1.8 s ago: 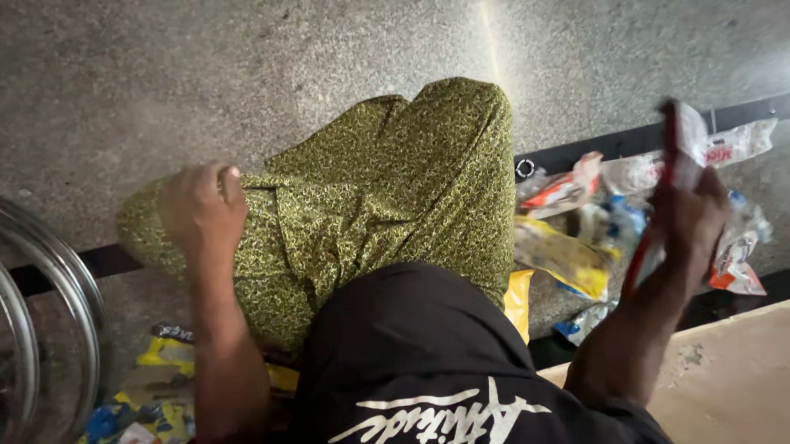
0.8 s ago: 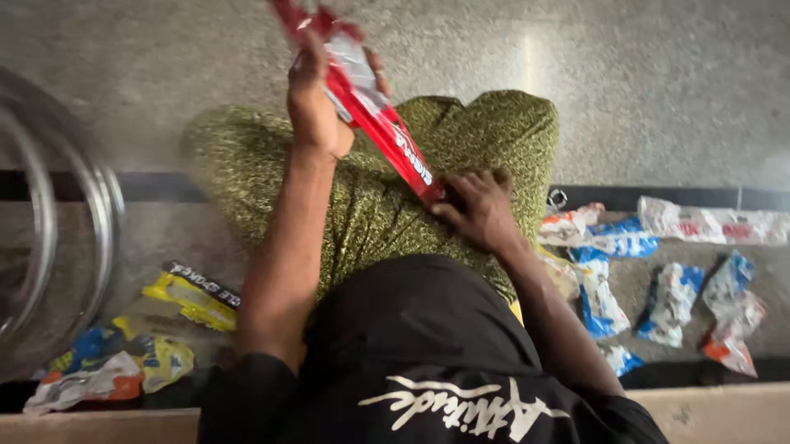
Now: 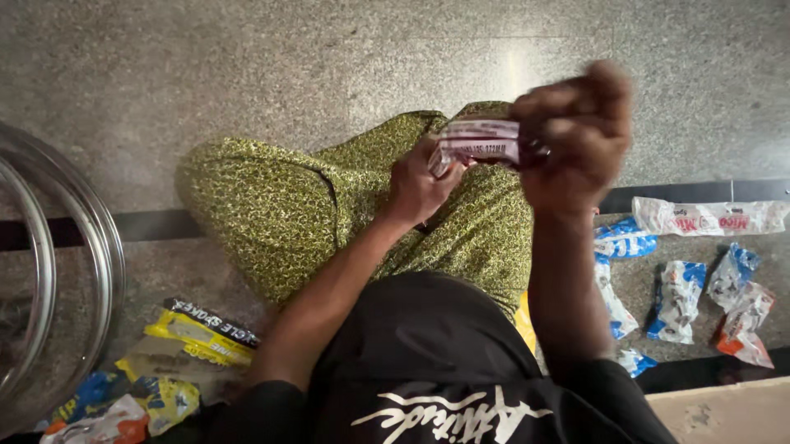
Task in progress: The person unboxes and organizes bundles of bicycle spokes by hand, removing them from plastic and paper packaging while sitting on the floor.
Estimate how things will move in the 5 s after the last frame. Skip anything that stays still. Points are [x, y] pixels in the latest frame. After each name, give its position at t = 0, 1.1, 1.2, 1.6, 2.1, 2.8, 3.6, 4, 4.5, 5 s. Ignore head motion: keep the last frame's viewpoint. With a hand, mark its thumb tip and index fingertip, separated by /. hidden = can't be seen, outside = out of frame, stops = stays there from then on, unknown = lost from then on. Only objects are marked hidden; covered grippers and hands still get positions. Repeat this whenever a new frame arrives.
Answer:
red plastic spoke packet: [475, 144] [461, 148] [458, 136] [388, 120] [328, 102] [428, 172] [473, 185] [430, 168] [390, 217] [412, 227]
banded bundle of silver spokes: hidden hidden hidden hidden hidden hidden hidden hidden [368, 168] [411, 199]
left hand: [462, 160]/[453, 151] [459, 187]/[456, 161] [463, 181]/[448, 173] [389, 118]/[409, 107] [343, 117]/[338, 124] [391, 251]/[401, 228] [467, 233]/[474, 210] [444, 199]/[436, 204] [396, 166]/[380, 166] [416, 253]/[407, 212]
right hand: [553, 123]/[595, 53] [490, 93]/[493, 81] [519, 95]/[511, 70] [413, 176]/[393, 187] [373, 180]/[364, 174] [497, 86]/[441, 63] [468, 167]/[465, 141] [408, 147]/[419, 132] [394, 248]/[387, 217] [469, 178]/[480, 138]

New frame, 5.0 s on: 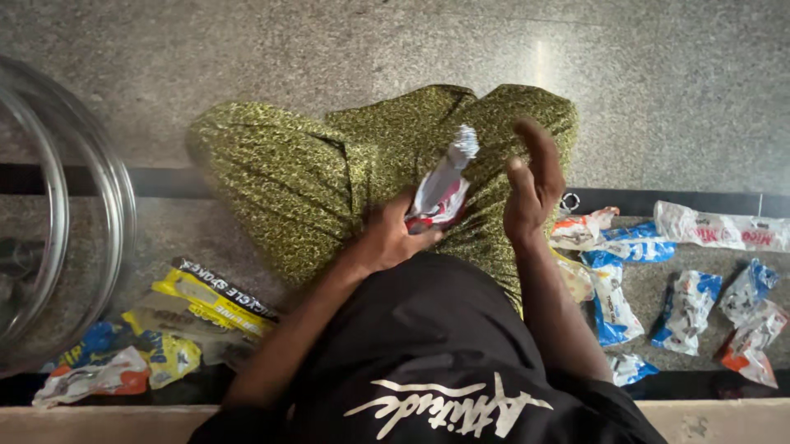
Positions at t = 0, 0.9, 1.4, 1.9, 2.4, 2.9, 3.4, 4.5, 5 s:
red plastic spoke packet: [442, 210] [393, 104] [318, 56] [344, 14] stops
banded bundle of silver spokes: [442, 179] [677, 162] [578, 157] [375, 132] [449, 172] [436, 185] [465, 199] [432, 152] [428, 137]
left hand: [440, 236]/[436, 192] [304, 104]/[312, 85] [325, 62]/[290, 32] [340, 81]/[354, 78] [472, 174]/[481, 159] [445, 199]/[463, 191] [462, 236]/[496, 190] [443, 130]/[441, 133] [440, 111]/[446, 113]
right hand: [508, 164]/[527, 123] outside [710, 172]/[680, 166] [485, 190]/[450, 167] [502, 170]/[486, 122] [449, 173]/[444, 129] [470, 207]/[455, 187] [443, 102]/[450, 117] [446, 36]/[444, 68]

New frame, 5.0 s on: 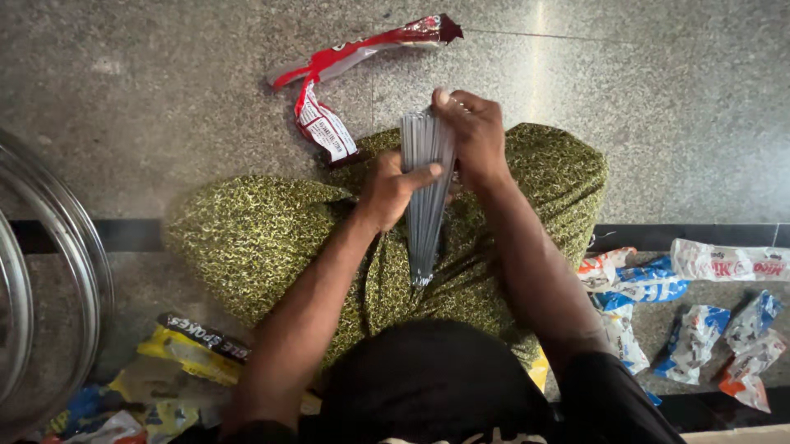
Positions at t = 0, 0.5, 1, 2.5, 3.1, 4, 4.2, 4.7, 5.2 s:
loose bundle of silver spokes: hidden hidden [471, 125] [609, 21] [554, 43] [498, 87] [449, 80] [457, 102] [472, 90]
left hand: [438, 168]/[443, 164] [443, 176]/[446, 165] [448, 180]/[457, 173] [435, 179]/[432, 181] [436, 180]/[429, 182] [409, 147]/[393, 121] [437, 164]/[434, 142] [428, 144]/[446, 148] [418, 152]/[416, 143]
right hand: [440, 90]/[439, 119] [441, 150]/[438, 156] [493, 46]/[465, 61] outside [572, 6]/[569, 1] [496, 49]/[490, 39] [433, 71]/[430, 61] [465, 61]/[455, 55] [494, 49]/[493, 45]

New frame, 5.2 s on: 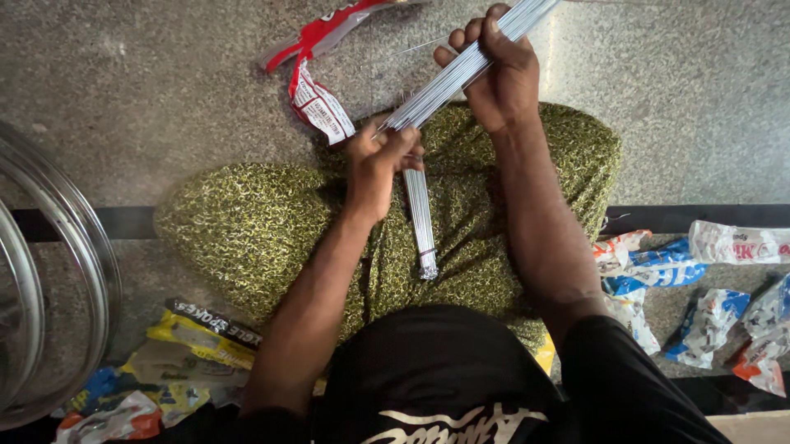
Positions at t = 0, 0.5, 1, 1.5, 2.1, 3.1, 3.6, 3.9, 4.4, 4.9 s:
loose bundle of silver spokes: [467, 64] [417, 163] [424, 204] [429, 203] [425, 223] [429, 216] [431, 220] [431, 214] stops
left hand: [410, 131]/[409, 122] [413, 190]/[422, 125] [408, 251]/[405, 261] [419, 262]/[422, 260] [444, 198]/[454, 191] [442, 196]/[455, 188] [447, 200]/[461, 189] [445, 203]/[460, 192] [445, 206]/[461, 194] [432, 193]/[455, 189]
right hand: [490, 18]/[488, 14] [410, 177]/[396, 174] [437, 192]/[441, 169] [440, 161]/[436, 124] [440, 155]/[438, 142] [473, 115]/[470, 89] [446, 142]/[452, 141] [468, 80]/[470, 86] [490, 100]/[489, 111] [607, 5]/[575, 26]

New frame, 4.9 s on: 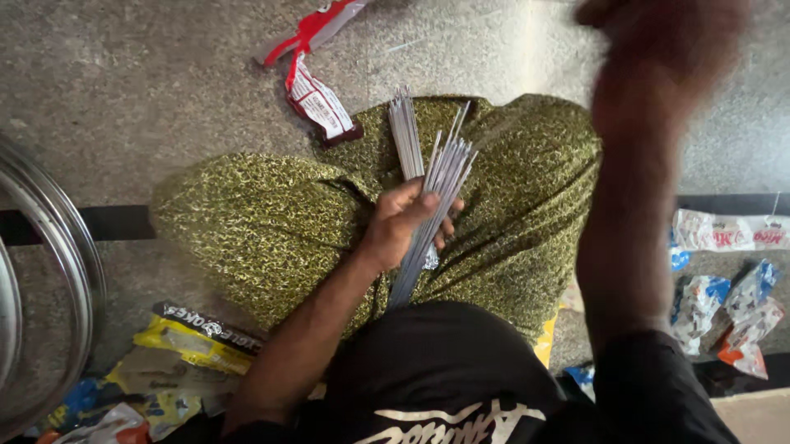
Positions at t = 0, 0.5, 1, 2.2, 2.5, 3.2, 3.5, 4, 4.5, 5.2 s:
banded bundle of silver spokes: [410, 160] [410, 160] [418, 187] [404, 165] [412, 151] [435, 157] [452, 163] [494, 166] [473, 158] [494, 144]
loose bundle of silver spokes: [431, 216] [418, 207] [561, 97] [556, 32] [556, 32] [523, 26] [492, 46] [505, 20] stops
left hand: [432, 197]/[453, 194] [432, 179]/[445, 184] [402, 78]/[407, 107] [415, 111]/[409, 116] [414, 97]/[408, 106] [417, 106]/[418, 100] [441, 117]/[449, 105] [442, 116]/[478, 117] [463, 140]/[453, 143] [474, 153]/[484, 147]
right hand: [614, 14]/[581, 34] [415, 294]/[389, 291] [538, 69]/[517, 64] [470, 60]/[451, 42] [499, 46]/[487, 28] [507, 59]/[518, 54] [494, 52]/[505, 29] [475, 102]/[456, 71] [463, 123]/[471, 91] [485, 111]/[480, 66]

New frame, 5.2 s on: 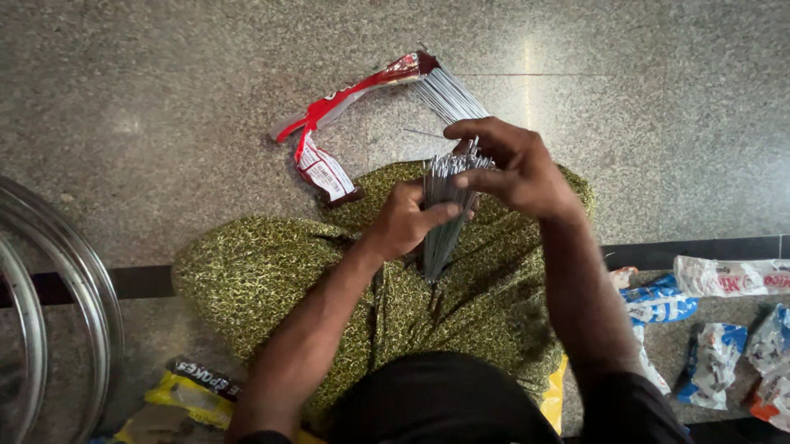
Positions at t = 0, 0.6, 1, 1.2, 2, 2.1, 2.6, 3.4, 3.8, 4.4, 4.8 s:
banded bundle of silver spokes: [444, 212] [449, 216] [452, 216] [452, 214] [455, 222] [457, 219] stops
left hand: [457, 212]/[466, 206] [459, 214]/[473, 198] [462, 218]/[475, 205] [463, 216]/[475, 207] [469, 223]/[480, 212] stops
right hand: [458, 178]/[452, 143] [473, 176]/[463, 159] [481, 163]/[474, 152] [468, 184]/[463, 170] [482, 165]/[481, 157] [485, 157]/[484, 145] [477, 143]/[481, 147] [499, 126]/[501, 117] [484, 165]/[489, 166] [477, 145]/[462, 149] [468, 150]/[461, 147]

